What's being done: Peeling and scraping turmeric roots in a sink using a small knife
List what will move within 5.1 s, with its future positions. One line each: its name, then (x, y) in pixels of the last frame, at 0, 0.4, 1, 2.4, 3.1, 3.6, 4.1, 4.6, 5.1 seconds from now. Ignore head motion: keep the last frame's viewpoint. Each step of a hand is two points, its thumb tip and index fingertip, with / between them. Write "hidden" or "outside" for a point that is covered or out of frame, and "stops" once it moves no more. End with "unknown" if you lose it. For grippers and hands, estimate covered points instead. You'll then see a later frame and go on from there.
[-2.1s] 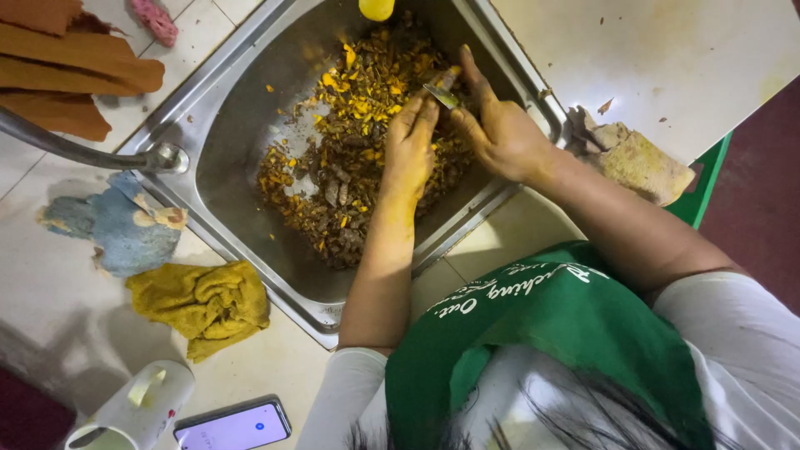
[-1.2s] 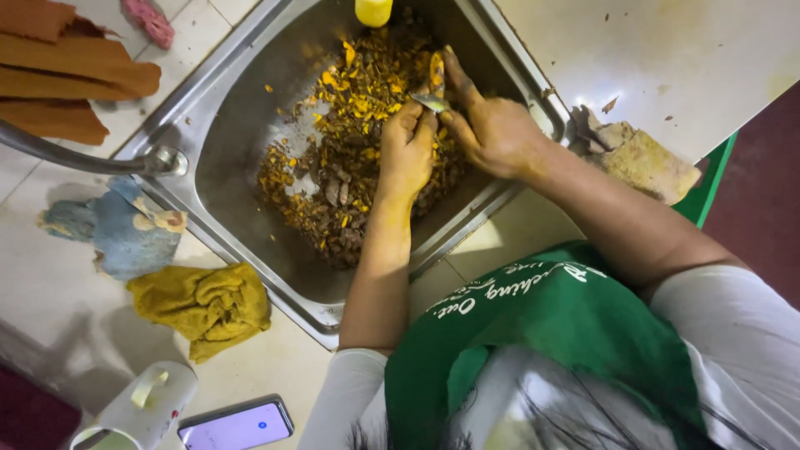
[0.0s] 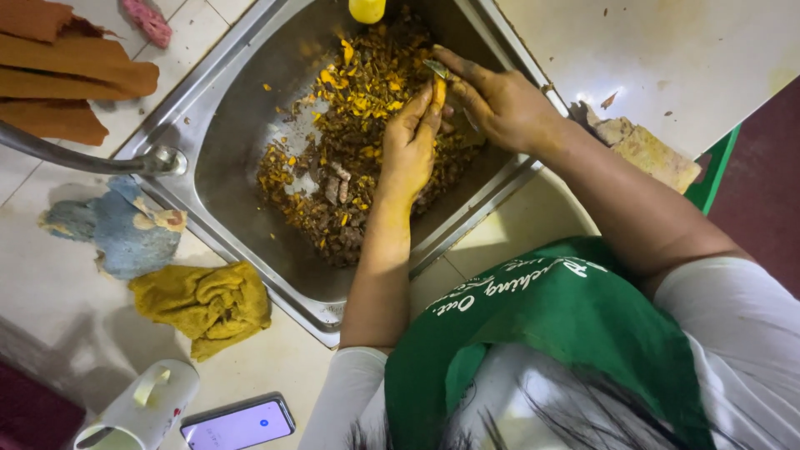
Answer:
small knife with wooden handle: (442, 71) (447, 77) (435, 102) (434, 94) (435, 91) (433, 94) (430, 90) (432, 78) (425, 100)
slender orange turmeric root: (439, 93) (440, 95) (430, 81) (442, 100) (433, 85) (436, 83) (436, 82) (435, 82) (428, 107)
left hand: (438, 110)/(436, 84) (439, 110)/(439, 86) (428, 105)/(428, 86) (431, 112)/(429, 99) (431, 108)/(430, 90) (434, 109)/(430, 84) (434, 108)/(432, 87) (435, 106)/(428, 88) (420, 106)/(419, 84)
right hand: (455, 90)/(438, 49) (458, 94)/(439, 53) (449, 117)/(448, 57) (444, 109)/(460, 35) (444, 104)/(443, 46) (444, 107)/(448, 49) (441, 106)/(444, 52) (441, 94)/(430, 57) (438, 115)/(441, 45)

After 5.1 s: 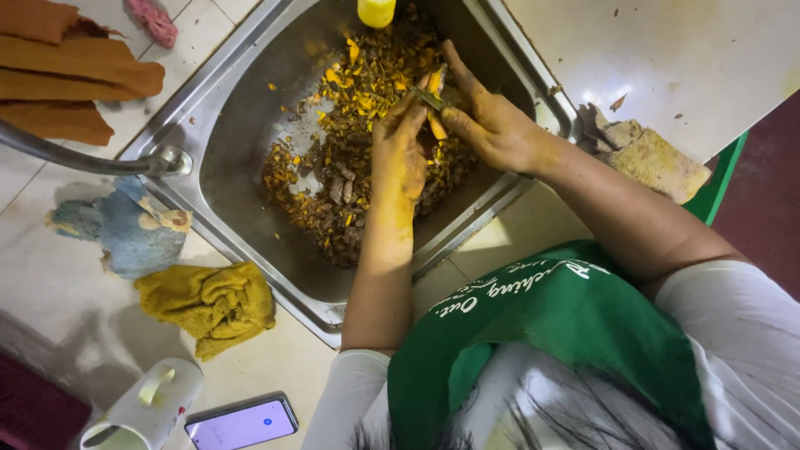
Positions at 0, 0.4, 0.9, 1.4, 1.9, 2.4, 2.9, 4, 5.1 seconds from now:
small knife with wooden handle: (432, 100) (441, 85) (431, 101) (446, 75) (456, 97) (453, 88) (458, 101) (487, 205) (533, 199)
slender orange turmeric root: (435, 106) (441, 117) (437, 119) (450, 118) (439, 99) (453, 113) (456, 117) (462, 186) outside
left hand: (427, 106)/(426, 84) (432, 106)/(439, 96) (426, 111)/(429, 104) (439, 109)/(450, 100) (427, 105)/(432, 94) (444, 110)/(448, 102) (449, 113)/(452, 103) (455, 200)/(465, 195) outside
right hand: (445, 116)/(449, 44) (450, 102)/(447, 67) (447, 119)/(448, 68) (455, 90)/(453, 91) (463, 105)/(469, 49) (466, 109)/(459, 63) (469, 118)/(463, 63) (500, 228)/(477, 162) (515, 174)/(514, 197)

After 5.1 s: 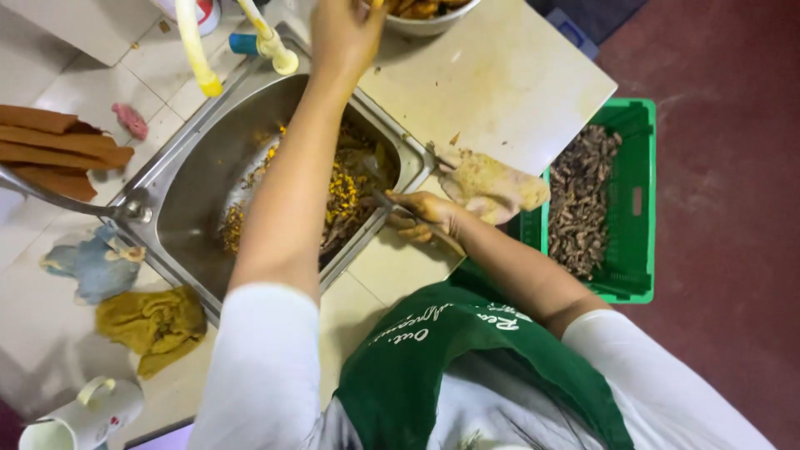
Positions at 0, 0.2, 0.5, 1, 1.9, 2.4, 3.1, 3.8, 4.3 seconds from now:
small knife with wooden handle: (408, 212) (410, 207) (408, 205) (370, 184) (404, 165) stops
knobbly brown turmeric root: hidden hidden hidden hidden hidden (340, 226) (335, 216) (301, 225) (318, 216)
left hand: (386, 3)/outside outside (358, 106)/(323, 69) (341, 199)/(302, 182) (342, 222)/(351, 171) (343, 241)/(332, 227) (345, 227)/(338, 216) (323, 219)/(301, 219) (334, 215)/(318, 208)
right hand: (390, 195)/(390, 211) (390, 184)/(396, 209) (393, 185)/(399, 212) (347, 189)/(352, 182) (400, 157)/(371, 159) (393, 155)/(365, 162) (394, 153)/(365, 162) (394, 150)/(374, 161) (392, 151)/(364, 162)

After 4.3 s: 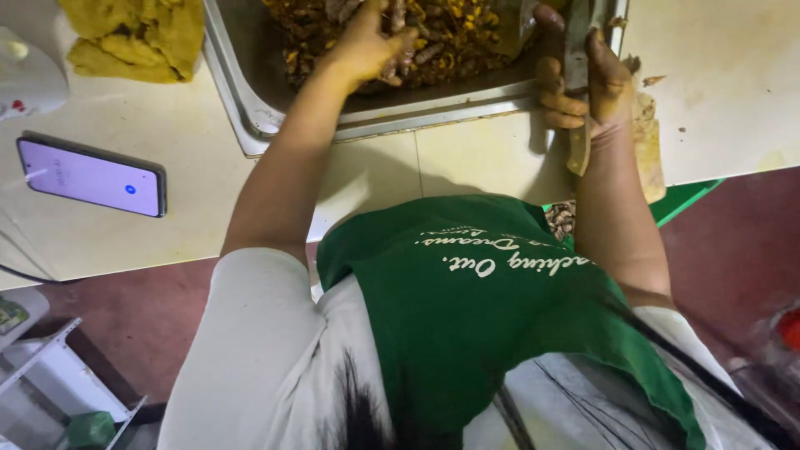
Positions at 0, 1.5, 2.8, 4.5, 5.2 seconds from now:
small knife with wooden handle: (576, 67) (447, 59) (454, 35) hidden hidden
knobbly brown turmeric root: (396, 18) (423, 24) (426, 38) (420, 17) (418, 16)
left hand: (418, 34)/(403, 4) (402, 4)/outside (413, 2)/outside outside outside
right hand: (598, 39)/(541, 13) (446, 79)/(471, 8) (460, 51)/(454, 13) (446, 61)/(451, 56) (453, 72)/(445, 46)

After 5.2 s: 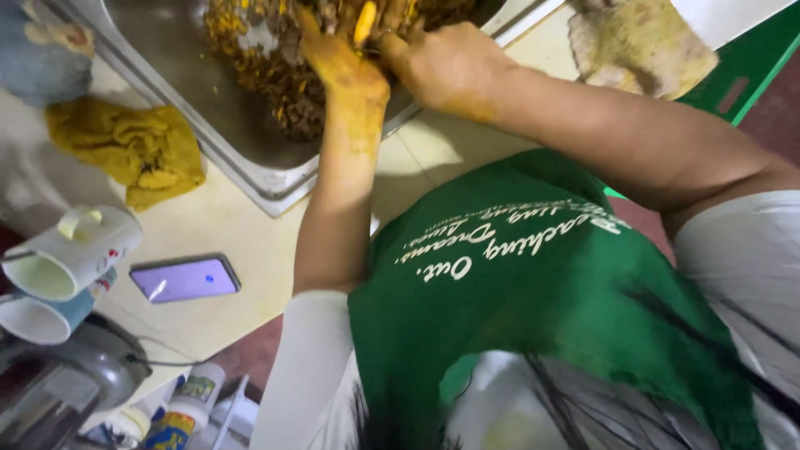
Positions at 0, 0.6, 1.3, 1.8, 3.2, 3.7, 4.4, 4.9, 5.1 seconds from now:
small knife with wooden handle: hidden (449, 83) (450, 74) hidden hidden hidden (425, 0) (396, 43) (399, 36)
knobbly brown turmeric root: (364, 24) (373, 27) (392, 29) (368, 15) (371, 8) (370, 8) outside (387, 18) (381, 16)
right hand: (413, 61)/(396, 41) outside outside/(408, 7) unknown

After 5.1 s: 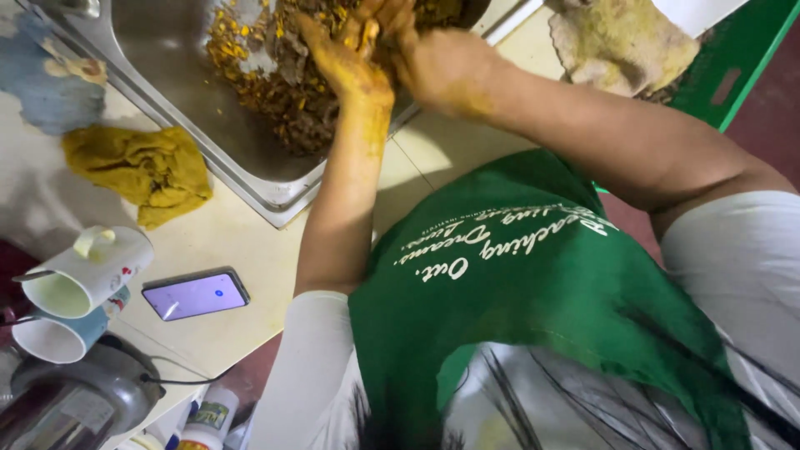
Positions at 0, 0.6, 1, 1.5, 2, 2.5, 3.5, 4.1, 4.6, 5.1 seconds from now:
small knife with wooden handle: (386, 55) (388, 58) (433, 73) (488, 91) (464, 66) (380, 23) (383, 46) hidden hidden (384, 41)
knobbly brown turmeric root: (369, 39) (380, 40) (384, 31) (383, 35) (405, 6) (347, 38) (361, 33) (360, 32) (366, 31) (363, 40)
left hand: (292, 20)/outside (311, 11)/outside (314, 12)/outside (326, 1)/outside (406, 26)/outside (323, 16)/(360, 5) (294, 13)/outside (303, 15)/(377, 4) (313, 10)/(390, 5) (310, 19)/(384, 13)
right hand: (397, 56)/(412, 29) (416, 71)/(409, 21) (417, 59)/(420, 42) (401, 26)/(411, 33) (398, 20)/(423, 8) (386, 38)/(408, 32) (393, 70)/(406, 65) (407, 59)/(409, 24) (404, 66)/(410, 38) (402, 75)/(407, 58)

